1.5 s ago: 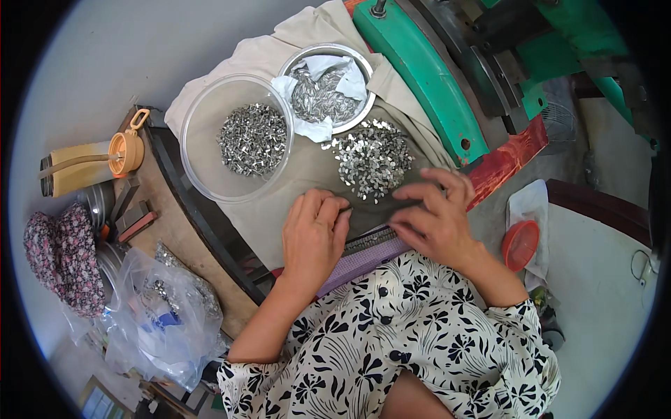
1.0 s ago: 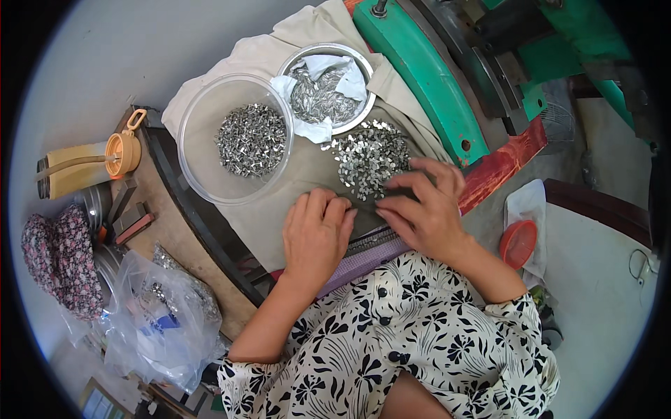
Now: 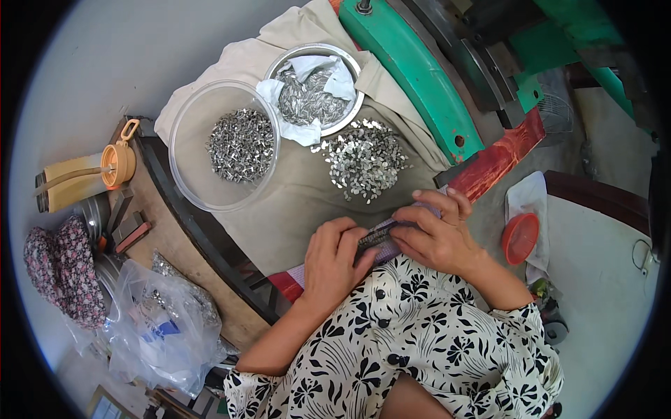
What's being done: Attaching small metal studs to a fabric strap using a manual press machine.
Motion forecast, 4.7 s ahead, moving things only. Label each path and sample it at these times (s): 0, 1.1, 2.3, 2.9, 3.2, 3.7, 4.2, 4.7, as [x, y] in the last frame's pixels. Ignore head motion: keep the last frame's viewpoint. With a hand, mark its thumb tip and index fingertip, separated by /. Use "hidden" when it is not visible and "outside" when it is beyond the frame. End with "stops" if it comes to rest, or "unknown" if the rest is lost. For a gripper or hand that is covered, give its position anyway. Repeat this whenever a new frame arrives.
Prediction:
left hand: [369, 251]/[363, 233] [356, 264]/[359, 251] [350, 252]/[348, 246] [363, 257]/[359, 249] [366, 259]/[360, 248] [366, 258]/[366, 247] [338, 223]/[338, 209] [350, 204]/[350, 197]
right hand: [401, 239]/[399, 235] [390, 232]/[388, 227] [394, 236]/[396, 230] [395, 248]/[392, 245] [388, 249]/[384, 245] [391, 249]/[389, 245] [387, 241]/[387, 234] [382, 220]/[382, 216]

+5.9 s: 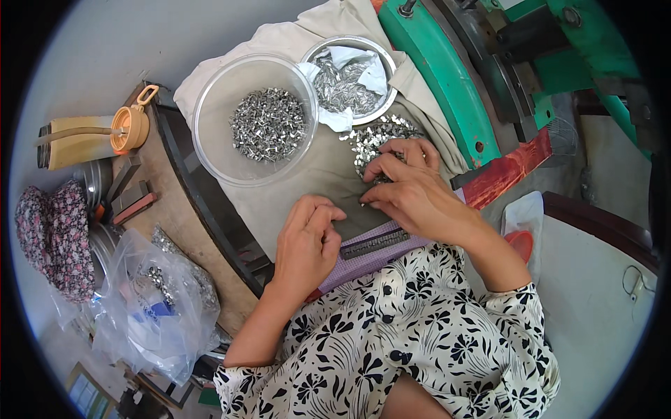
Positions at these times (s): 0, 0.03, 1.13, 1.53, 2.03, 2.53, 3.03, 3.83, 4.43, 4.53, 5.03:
dark slotted metal bar: [375, 243] [375, 243] [375, 243] [382, 242] [385, 225] [388, 216] [383, 219] [383, 218] [388, 219] [387, 218] [382, 220]
left hand: [328, 231]/[336, 217] [329, 232]/[337, 218] [368, 257]/[367, 244] [367, 260]/[363, 241] [359, 241]/[354, 224] [354, 237]/[349, 219] [354, 237]/[350, 220] [354, 237]/[350, 220] [351, 239]/[347, 222] [351, 239]/[347, 222] [348, 241]/[342, 225]
right hand: [381, 206]/[374, 202] [380, 207]/[375, 203] [408, 244]/[408, 242] [407, 242]/[405, 235] [410, 227]/[411, 216] [420, 220]/[422, 206] [403, 236]/[401, 230] [413, 227]/[410, 221] [420, 222]/[423, 204] [419, 222]/[421, 202] [417, 221]/[416, 203]

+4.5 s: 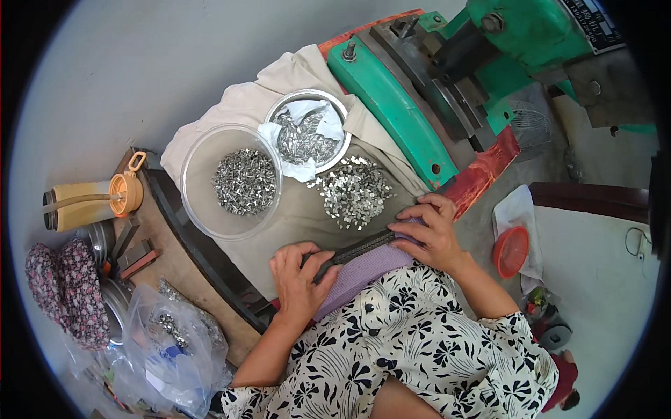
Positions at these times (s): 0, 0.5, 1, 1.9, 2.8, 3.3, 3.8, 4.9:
small bunch of thin metal pins: hidden hidden hidden hidden [296, 140] [308, 128] [316, 121] [314, 133]
left hand: [334, 271]/[327, 256] [332, 273]/[324, 260] [367, 261]/[366, 245] [312, 201]/[306, 181] [273, 174]/[269, 163] [310, 141]/[299, 128] [306, 128]/[301, 125] [305, 177]/[302, 153]
right hand: [395, 245]/[392, 227] [391, 245]/[387, 229] [321, 147]/[317, 136] [302, 147]/[298, 133] [302, 147]/[301, 138] [310, 123]/[307, 127] [317, 115]/[312, 126] [315, 130]/[319, 132]

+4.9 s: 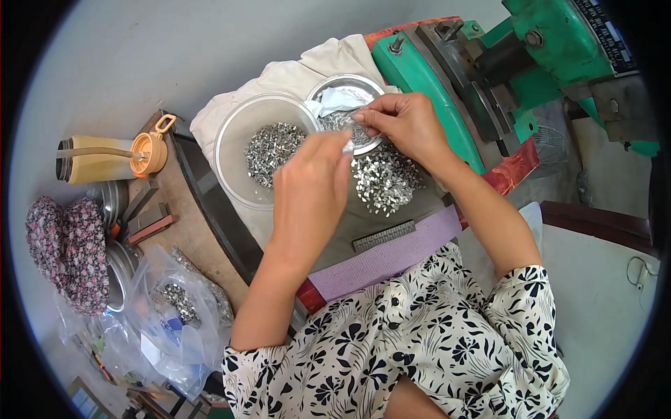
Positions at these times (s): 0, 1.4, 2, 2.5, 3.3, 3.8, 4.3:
dark slotted metal bar: [384, 236] [384, 236] [384, 236] [369, 243] [379, 240] [373, 241] [355, 246]
small bunch of thin metal pins: [354, 118] [360, 189] [368, 216] [363, 223] [400, 199] [386, 209] [354, 234]
left hand: [346, 156]/[346, 132] [355, 205]/[352, 182] [353, 249]/[347, 236] [350, 261]/[347, 251] [347, 261]/[344, 251] [340, 265]/[337, 254] [343, 262]/[336, 243]
right hand: [356, 115]/[359, 118] [357, 184]/[359, 193] [376, 215]/[375, 212] [371, 225]/[369, 218] [402, 199]/[404, 194] [390, 209]/[392, 204] [359, 237]/[360, 229]

